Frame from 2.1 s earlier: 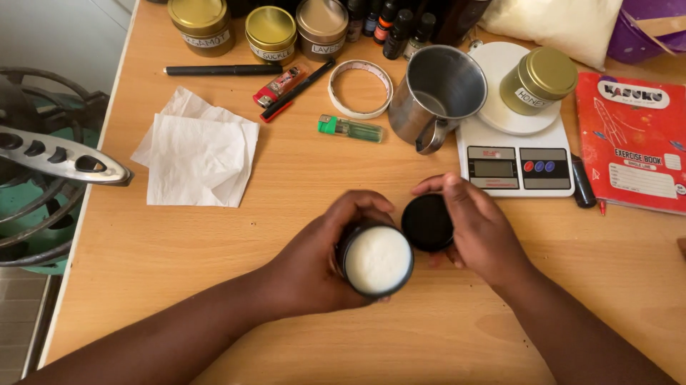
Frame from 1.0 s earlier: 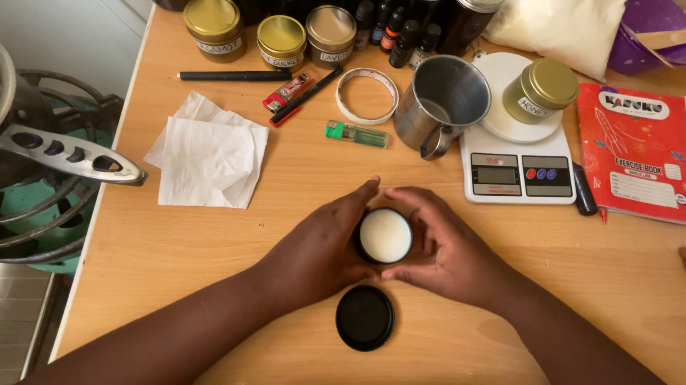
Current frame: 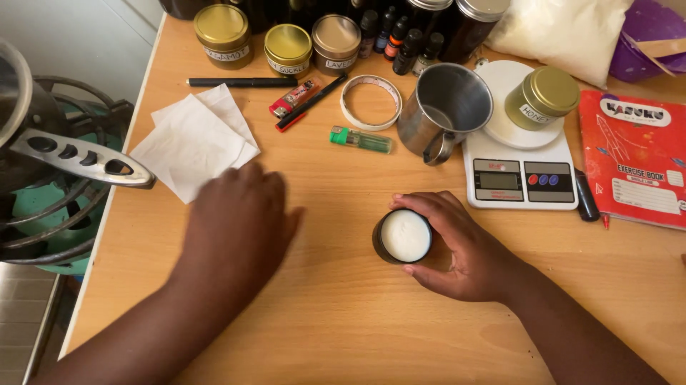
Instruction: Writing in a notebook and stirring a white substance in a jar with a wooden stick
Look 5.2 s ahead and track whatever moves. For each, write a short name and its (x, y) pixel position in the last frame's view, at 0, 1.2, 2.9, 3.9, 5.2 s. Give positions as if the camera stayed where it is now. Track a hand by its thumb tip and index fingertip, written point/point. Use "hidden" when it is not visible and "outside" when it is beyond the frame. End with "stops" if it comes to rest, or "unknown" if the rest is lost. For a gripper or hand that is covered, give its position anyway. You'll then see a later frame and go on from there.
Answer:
black jar of white wax: (403, 236) (391, 229) (391, 234) (397, 238) (397, 238)
steel mug with handle: (445, 110) (445, 110) (445, 110) (450, 110) (419, 128)
green lighter: (361, 140) (361, 140) (361, 140) (361, 140) (347, 139)
left hand: (306, 223)/(279, 202) (367, 257)/(384, 183) (372, 268)/(382, 198) (460, 160)/(443, 160) (345, 142)/(362, 117)
right hand: (406, 267)/(398, 201) (436, 208)/(433, 201) outside/(681, 112) (590, 148)/(574, 142) (585, 147)/(578, 155)

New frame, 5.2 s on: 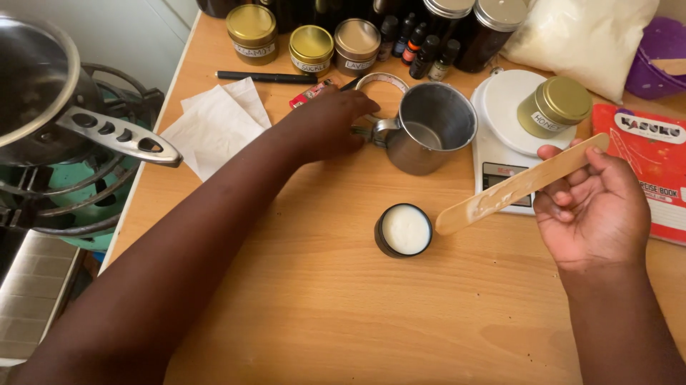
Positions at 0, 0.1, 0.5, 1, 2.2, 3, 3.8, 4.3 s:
black jar of white wax: (404, 230) (404, 230) (404, 230) (404, 230) (417, 215) stops
wide wooden stirring stick: (522, 184) (523, 186) (522, 183) (516, 186) (520, 180) (513, 183) (486, 190) (498, 185)
steel mug with handle: (431, 128) (431, 128) (431, 128) (430, 116) (436, 107) (432, 112) (407, 132) (406, 134)
green lighter: (362, 133) (366, 128) (352, 123) (332, 117) stops
thin roll of white tape: (383, 94) (377, 97) (380, 105) (364, 98) stops
left hand: (360, 138)/(377, 116) (359, 134)/(366, 123) (361, 141)/(383, 110) (390, 131)/(380, 123) (399, 234)/(409, 158) (390, 131)/(396, 94) (352, 141)/(373, 110) (361, 184)/(345, 144)
right hand: (589, 151)/(583, 158) (590, 151)/(583, 159) (588, 152)/(578, 158) (580, 152)/(573, 159) (587, 149)/(578, 153) (574, 151)/(560, 136) (544, 156)/(532, 145) (562, 155)/(550, 146)

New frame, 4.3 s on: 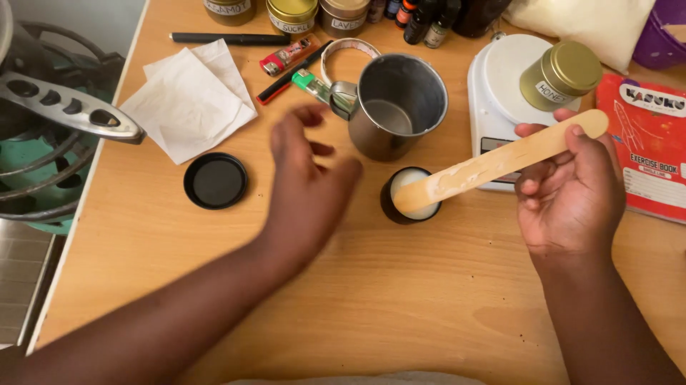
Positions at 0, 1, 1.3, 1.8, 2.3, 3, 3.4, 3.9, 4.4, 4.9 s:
wide wooden stirring stick: (501, 161) (513, 161) (502, 168) (509, 171) (518, 170) (549, 159) (496, 168) (549, 165) (491, 169) (548, 165)
left hand: (350, 162)/(332, 116) (410, 233)/(409, 154) (405, 236)/(408, 158) (403, 238)/(410, 166) (406, 241)/(412, 168) (405, 240)/(411, 177) (405, 237)/(405, 174) stops
right hand: (574, 128)/(560, 118) (579, 139)/(586, 119) (561, 142)/(567, 120) (567, 144)/(579, 124) (568, 146)/(590, 125) (591, 136)/(621, 120) (539, 141)/(554, 126) (591, 142)/(623, 131) (531, 140)/(545, 132) (587, 140)/(619, 135)

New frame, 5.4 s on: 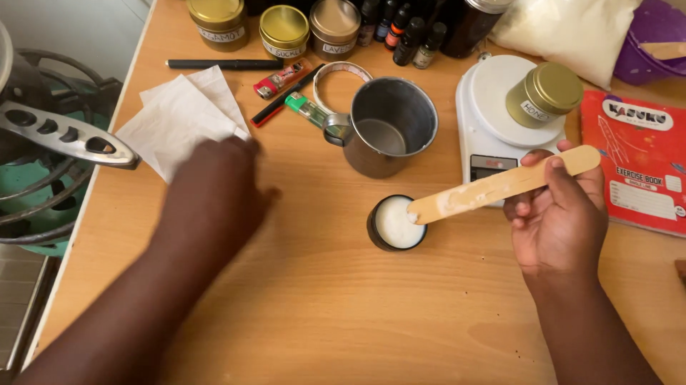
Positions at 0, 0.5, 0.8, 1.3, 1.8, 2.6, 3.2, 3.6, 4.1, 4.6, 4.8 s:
white paper napkins: (184, 120) (268, 118) (327, 232) (324, 241) (311, 238) stops
wide wooden stirring stick: (504, 185) (516, 183) (521, 182) (518, 183) (515, 185) (544, 187) (541, 187) (539, 187) (494, 186) (537, 188) (533, 184)
left hand: (280, 197)/(257, 167) (268, 155)/(248, 165) (374, 293)/(340, 273) (408, 304)/(359, 188) (419, 225)/(398, 174) (415, 270)/(396, 187) (406, 266)/(402, 187) (402, 258)/(402, 198) stops
right hand: (549, 160)/(561, 151) (568, 159)/(582, 149) (571, 158)/(585, 149) (571, 158)/(585, 149) (564, 159)/(577, 147) (590, 166)/(616, 152) (591, 167)/(619, 150) (580, 163)/(611, 153) (528, 159)/(544, 149) (590, 166)/(611, 151) (571, 161)/(597, 154)

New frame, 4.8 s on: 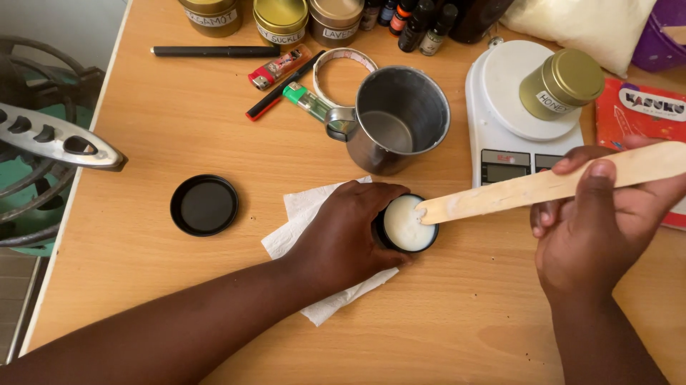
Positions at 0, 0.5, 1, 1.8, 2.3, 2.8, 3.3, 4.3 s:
wide wooden stirring stick: (554, 184) (522, 184) (499, 190) (562, 197) (542, 187) (503, 188) (553, 189) (527, 184)
right hand: (599, 161)/(629, 153) (564, 158)/(586, 150) (538, 163)/(554, 155) (618, 180)/(647, 169) (585, 169)/(609, 162) (544, 163)/(559, 157) (598, 168)/(624, 161) (571, 161)/(591, 155)

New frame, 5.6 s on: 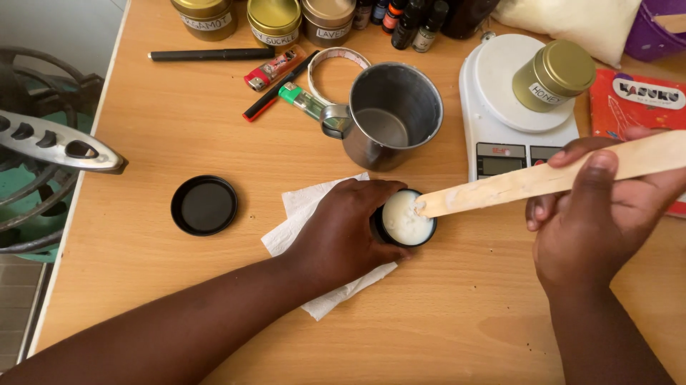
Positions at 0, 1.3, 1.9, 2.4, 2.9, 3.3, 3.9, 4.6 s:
wide wooden stirring stick: (555, 176) (563, 177) (553, 178) (566, 181) (537, 169) (495, 178) (563, 186) (516, 172)
left hand: (411, 260)/(412, 194) (411, 259)/(406, 168) (403, 254)/(408, 177) (404, 249)/(410, 189) stops
right hand: (599, 151)/(627, 147) (624, 156)/(642, 148) (605, 164)/(633, 149) (625, 160)/(648, 146) (578, 143)/(599, 137) (538, 146)/(550, 140) (621, 164)/(648, 159) (562, 147)/(575, 144)

